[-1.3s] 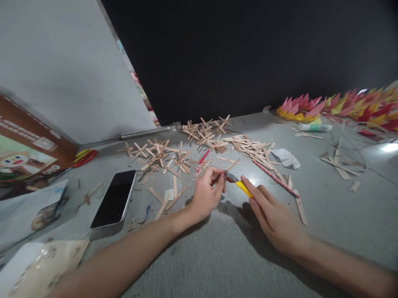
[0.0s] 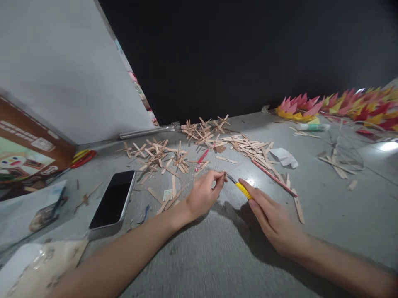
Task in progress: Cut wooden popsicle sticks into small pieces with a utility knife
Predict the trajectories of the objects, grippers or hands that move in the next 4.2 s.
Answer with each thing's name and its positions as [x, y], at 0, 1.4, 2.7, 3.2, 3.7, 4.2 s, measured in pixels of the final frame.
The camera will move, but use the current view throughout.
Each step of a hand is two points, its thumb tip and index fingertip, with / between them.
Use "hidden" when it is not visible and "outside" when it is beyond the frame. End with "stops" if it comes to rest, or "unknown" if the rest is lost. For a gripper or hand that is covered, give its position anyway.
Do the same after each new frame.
yellow and black utility knife: [241, 187] [252, 182] stops
wooden popsicle stick: [223, 175] [230, 182] [234, 174] stops
left hand: [224, 178]/[224, 178] [247, 187]/[239, 188] [236, 179]/[234, 193] stops
right hand: [250, 203]/[241, 178] [246, 188]/[249, 196] [259, 184]/[248, 177] stops

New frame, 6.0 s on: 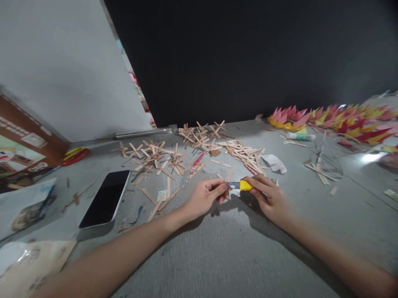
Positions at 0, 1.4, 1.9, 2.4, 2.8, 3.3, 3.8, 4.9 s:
yellow and black utility knife: [245, 185] [244, 186] [250, 178] [246, 186] stops
right hand: [251, 187]/[240, 181] [251, 187]/[241, 181] [256, 182]/[247, 173] [252, 188]/[241, 182] stops

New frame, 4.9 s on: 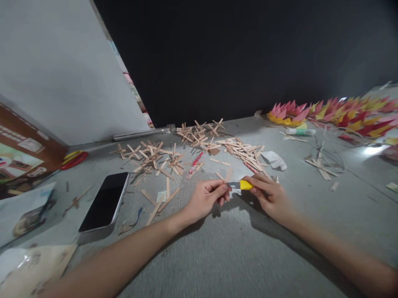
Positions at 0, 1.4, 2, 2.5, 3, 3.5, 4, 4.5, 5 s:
wooden popsicle stick: [228, 177] [227, 178] [228, 179] [228, 179] [228, 178] [228, 179] [222, 173] stops
left hand: [230, 185]/[229, 198] [230, 184]/[229, 198] [231, 186]/[229, 200] [231, 186]/[229, 201] [230, 185]/[229, 199] [230, 186]/[228, 200] [226, 178]/[227, 188] [226, 179]/[223, 182] [224, 177]/[216, 182]

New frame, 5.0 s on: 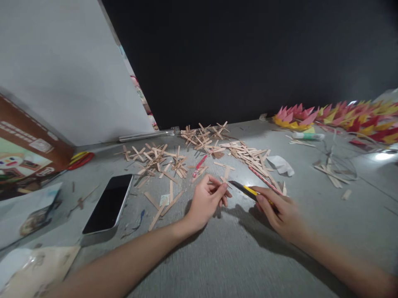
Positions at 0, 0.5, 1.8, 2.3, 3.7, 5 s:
yellow and black utility knife: [249, 191] [250, 188] [253, 181] [254, 184] [289, 160] [281, 160]
wooden popsicle stick: [225, 176] [222, 175] [227, 214] [172, 241] [176, 232] [176, 232]
wooden popsicle stick: [224, 188] [224, 184] hidden [225, 227] stops
left hand: [229, 182]/[221, 187] [226, 180]/[223, 182] [235, 221]/[222, 236] [175, 239]/[161, 245] [189, 195]/[189, 193] [216, 200]/[213, 207]
right hand: [259, 198]/[250, 191] [261, 194]/[252, 190] [263, 183]/[257, 192] [263, 183]/[259, 194] [299, 156]/[293, 170] [289, 156]/[287, 171]

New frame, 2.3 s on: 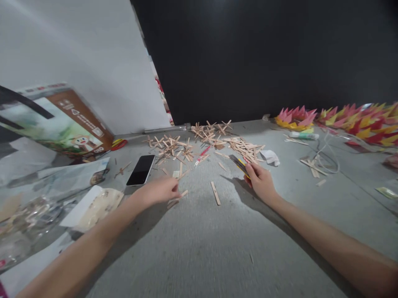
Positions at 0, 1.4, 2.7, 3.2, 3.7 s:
yellow and black utility knife: [241, 166] [271, 150] [266, 151] [264, 152] [263, 152]
left hand: [181, 195]/[172, 196] [193, 170]/[193, 170] [211, 174]/[209, 179] [171, 174]/[163, 174] [173, 172]/[165, 176]
right hand: [246, 164]/[244, 174] [277, 147]/[273, 159] [271, 148]/[270, 159] stops

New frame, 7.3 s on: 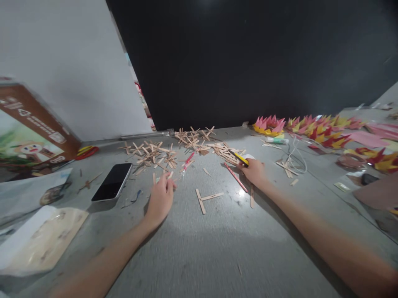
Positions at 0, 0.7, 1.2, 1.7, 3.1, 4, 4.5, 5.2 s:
yellow and black utility knife: [241, 159] [211, 190] [217, 175] [231, 151] [202, 188] [212, 167] [216, 174] [214, 171]
wooden popsicle stick: [169, 176] [202, 200] [206, 201] [200, 194] hidden hidden hidden hidden
wooden popsicle stick: hidden hidden hidden hidden [200, 200] [203, 170] [196, 177] [194, 176]
left hand: [171, 179]/[173, 175] [202, 199]/[200, 211] [199, 197]/[196, 211] [194, 193]/[193, 207] [188, 187]/[187, 195] [194, 200]/[199, 190] [194, 200]/[200, 191] [206, 217]/[213, 197]
right hand: [239, 164]/[241, 168] [207, 203]/[212, 205] [212, 181]/[217, 186] [229, 158]/[233, 156] [196, 200]/[208, 203] [207, 175]/[211, 182] [216, 183]/[222, 186] [216, 174]/[216, 172]

